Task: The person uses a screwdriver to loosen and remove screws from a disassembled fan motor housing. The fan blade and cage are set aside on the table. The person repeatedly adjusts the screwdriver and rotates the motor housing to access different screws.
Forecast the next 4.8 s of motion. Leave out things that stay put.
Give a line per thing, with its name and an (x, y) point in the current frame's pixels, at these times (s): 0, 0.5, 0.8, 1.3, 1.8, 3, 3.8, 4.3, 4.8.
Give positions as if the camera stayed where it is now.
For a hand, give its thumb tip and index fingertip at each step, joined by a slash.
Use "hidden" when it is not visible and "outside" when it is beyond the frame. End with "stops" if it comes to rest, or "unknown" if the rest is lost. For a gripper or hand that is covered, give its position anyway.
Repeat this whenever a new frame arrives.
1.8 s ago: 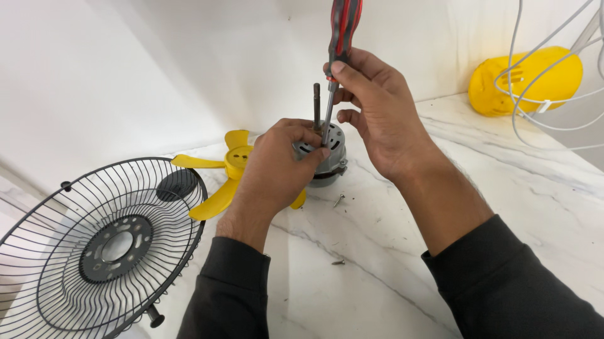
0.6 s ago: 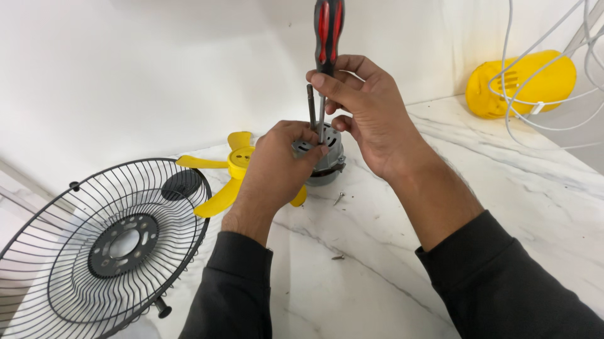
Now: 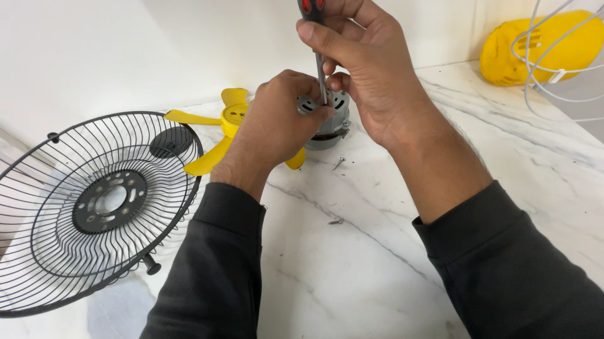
red and black screwdriver: (313, 21) (316, 33) (317, 24) (315, 23) (313, 30) outside outside (337, 1) outside
right hand: (305, 31)/(316, 22) (302, 36)/(311, 29) (304, 34)/(318, 15) (304, 34)/(316, 21) (301, 38)/(312, 31) (313, 14)/(327, 8) (326, 6)/(336, 5) (325, 13)/(343, 1) (331, 4)/(328, 8)

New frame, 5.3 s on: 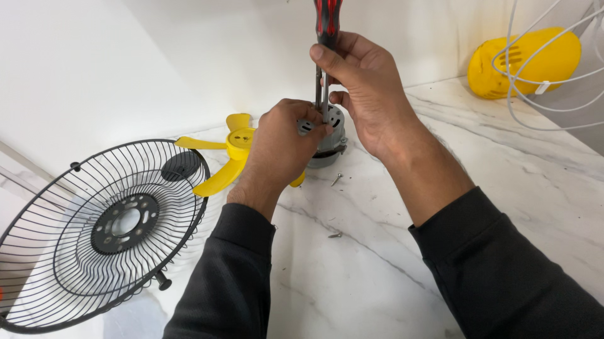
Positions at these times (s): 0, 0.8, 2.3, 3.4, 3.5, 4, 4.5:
red and black screwdriver: (327, 44) (326, 59) (321, 41) (317, 51) (316, 54) (318, 50) (322, 44)
right hand: (312, 52)/(315, 46) (313, 61)/(319, 64) (311, 52)/(317, 46) (323, 44)/(313, 61) (322, 43)/(312, 63) (328, 44)/(314, 64) (312, 52)/(312, 48)

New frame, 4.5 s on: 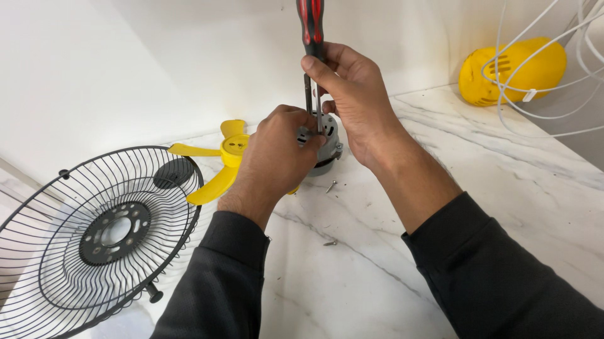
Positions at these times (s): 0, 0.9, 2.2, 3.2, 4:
right hand: (304, 60)/(305, 56) (303, 61)/(316, 51) (311, 63)/(316, 56) (311, 60)/(313, 47) (305, 65)/(313, 42)

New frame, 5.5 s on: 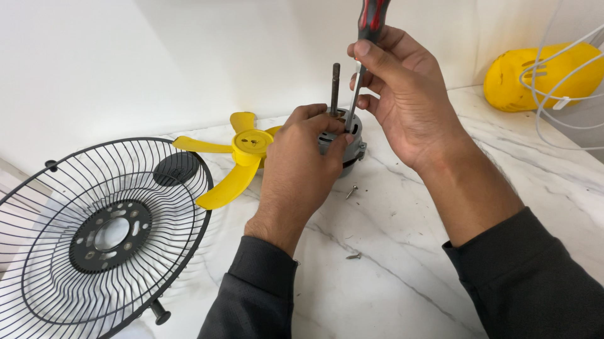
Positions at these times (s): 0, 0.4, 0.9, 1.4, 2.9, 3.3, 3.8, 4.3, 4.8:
red and black screwdriver: (365, 43) (364, 44) (358, 45) (359, 42) (379, 93) (371, 96) (388, 98) (387, 99) (380, 102)
left hand: (347, 140)/(341, 132) (346, 140)/(341, 131) (349, 141)/(339, 133) (353, 138)/(339, 135) (344, 137)/(346, 128) (348, 139)/(341, 135) (332, 136)/(326, 137) (313, 129)/(309, 134) (321, 126)/(307, 134)
right hand: (360, 49)/(362, 40) (358, 49)/(358, 43) (351, 54)/(359, 38) (364, 43)/(352, 47) (382, 87)/(372, 99) (373, 88)/(359, 103) (380, 92)/(374, 105) (370, 96)/(368, 106) (355, 103)/(356, 113)

